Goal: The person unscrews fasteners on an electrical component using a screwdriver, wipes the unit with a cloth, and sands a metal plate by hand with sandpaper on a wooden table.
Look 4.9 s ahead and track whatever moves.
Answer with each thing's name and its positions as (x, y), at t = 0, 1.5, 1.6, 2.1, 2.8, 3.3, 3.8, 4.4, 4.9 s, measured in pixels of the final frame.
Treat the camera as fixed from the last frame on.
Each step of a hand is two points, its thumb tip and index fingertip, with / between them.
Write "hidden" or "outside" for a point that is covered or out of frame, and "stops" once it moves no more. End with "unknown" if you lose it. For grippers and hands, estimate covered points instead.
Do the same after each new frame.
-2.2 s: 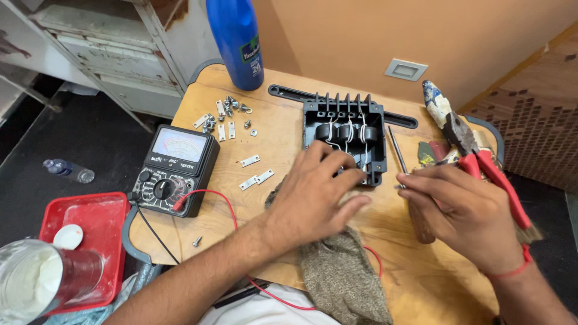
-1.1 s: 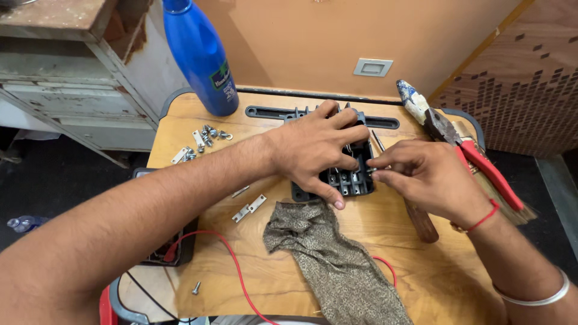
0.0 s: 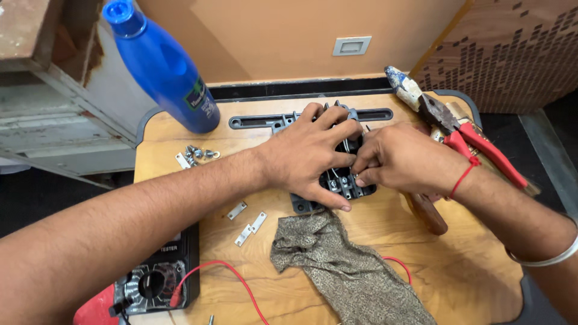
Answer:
left hand: (342, 211)/(348, 163) (335, 186)/(346, 168) (335, 186)/(346, 169) (356, 227)/(349, 164) (356, 207)/(347, 169) (357, 209)/(349, 168) stops
right hand: (357, 183)/(355, 171) (357, 178)/(361, 175) (355, 177)/(358, 176) (357, 174)/(360, 175) (355, 176)/(362, 175) (362, 175)/(359, 174) (360, 177)/(362, 179) (356, 183)/(367, 181) (405, 175)/(404, 177)

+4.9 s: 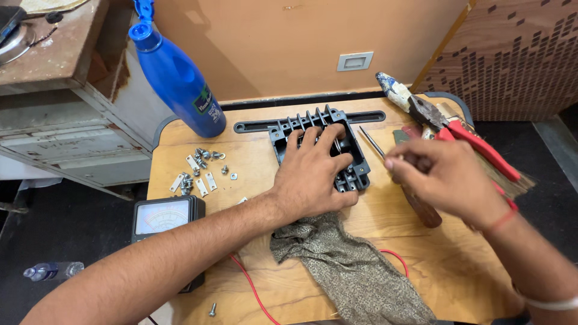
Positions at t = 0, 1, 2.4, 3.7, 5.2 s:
amber-handled screwdriver: (409, 193) (447, 144) (423, 153) (426, 168) (400, 152)
right hand: (391, 164)/(392, 168) (514, 136)/(533, 113) (485, 137)/(512, 121) (375, 175)/(380, 173) (360, 169)/(366, 163)

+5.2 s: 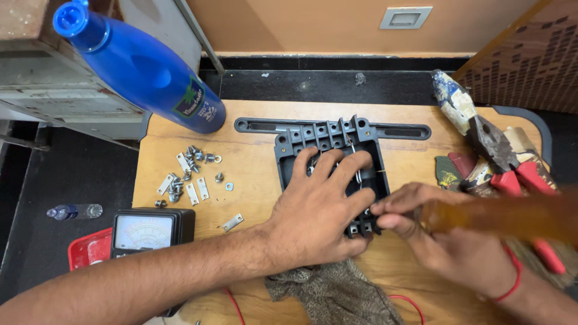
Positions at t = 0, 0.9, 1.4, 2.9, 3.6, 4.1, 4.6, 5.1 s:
amber-handled screwdriver: (443, 216) (439, 193) (429, 186) (461, 252) (431, 266) (428, 181) (415, 173) (421, 194)
left hand: (358, 243)/(363, 201) (359, 246)/(358, 201) (360, 246)/(360, 197) (359, 247)/(365, 207) (370, 245)/(363, 198) (360, 247)/(365, 199) (372, 219)/(355, 170) (421, 233)/(443, 182)
right hand: (382, 223)/(391, 217) (375, 221)/(399, 208) (368, 214)/(382, 199) (378, 246)/(406, 222) (366, 255)/(396, 235) (364, 207)/(371, 205) (357, 196)/(387, 200) (413, 203)/(410, 165)

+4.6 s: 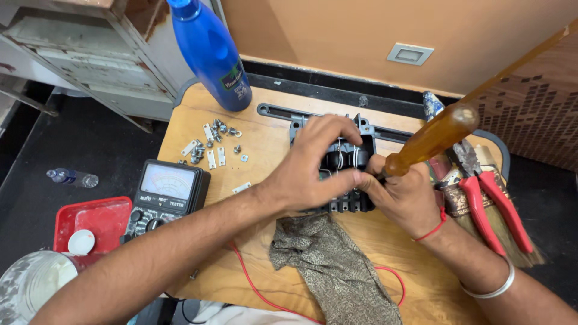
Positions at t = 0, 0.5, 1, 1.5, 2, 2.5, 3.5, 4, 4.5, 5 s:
amber-handled screwdriver: (402, 162) (404, 166) (410, 163) (405, 165) (411, 166) (417, 152) (404, 165) (403, 166) (415, 159) (414, 162)
left hand: (364, 179)/(355, 144) (399, 189)/(420, 152) (408, 194)/(418, 160) (406, 192)/(413, 159) (401, 198)/(398, 165) (397, 177)/(412, 152) (402, 183)/(420, 171) (402, 183)/(413, 154) (397, 191)/(404, 166) (395, 178)/(400, 160)
right hand: (352, 176)/(377, 183) (397, 179)/(398, 148) (408, 162)/(447, 111) (405, 157)/(433, 102) (393, 165)/(431, 111) (392, 164)/(420, 111) (406, 164)/(420, 115) (401, 162)/(419, 114) (405, 174)/(432, 129) (404, 157)/(440, 125)

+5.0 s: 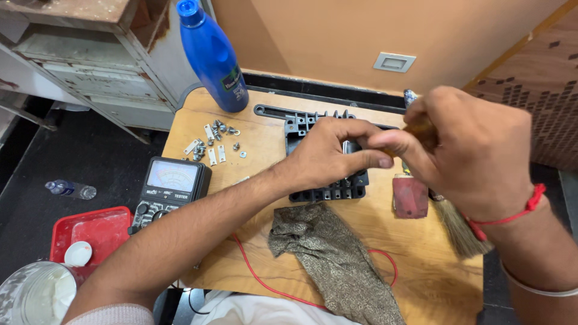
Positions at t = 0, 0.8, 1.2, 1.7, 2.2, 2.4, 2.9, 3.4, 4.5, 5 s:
amber-handled screwdriver: (397, 146) (379, 158) (383, 160) (382, 154) (376, 159) (376, 162) (376, 161) (370, 155) (362, 164) (365, 161)
left hand: (382, 162)/(386, 148) (352, 205)/(342, 179) (350, 207)/(338, 180) stops
right hand: (387, 141)/(417, 112) (412, 146)/(392, 117) (389, 129)/(414, 115) (389, 120)/(403, 98) (371, 137)/(387, 100) (384, 149)/(368, 120) (381, 143)/(370, 119) (374, 139)/(359, 105) (370, 155)/(362, 129) (368, 152)/(372, 123)

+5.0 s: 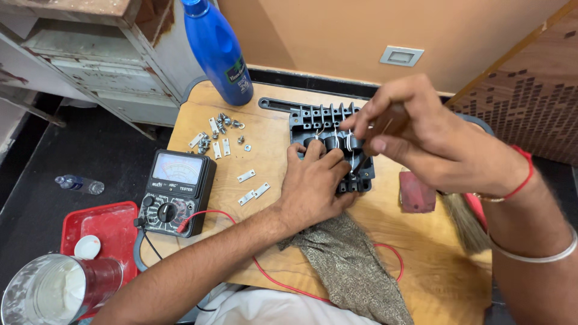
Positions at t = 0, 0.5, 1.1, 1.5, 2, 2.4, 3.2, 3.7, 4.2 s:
amber-handled screwdriver: (371, 147) (391, 152) (380, 172) (392, 165) (404, 168) (504, 186) (406, 183) (403, 165) (414, 138)
left hand: (355, 198)/(343, 173) (356, 202)/(345, 177) (357, 207)/(346, 182) (355, 207)/(344, 179) (357, 205)/(345, 178) (355, 204)/(344, 178) (366, 213)/(345, 169) (348, 212)/(339, 172) (341, 204)/(333, 169)
right hand: (374, 139)/(378, 109) (398, 131)/(418, 97) (374, 159)/(389, 126) (391, 137)/(419, 119) (394, 142)/(428, 132) (529, 147)/outside (386, 151)/(401, 126) (399, 125)/(400, 104) (501, 77)/(460, 99)

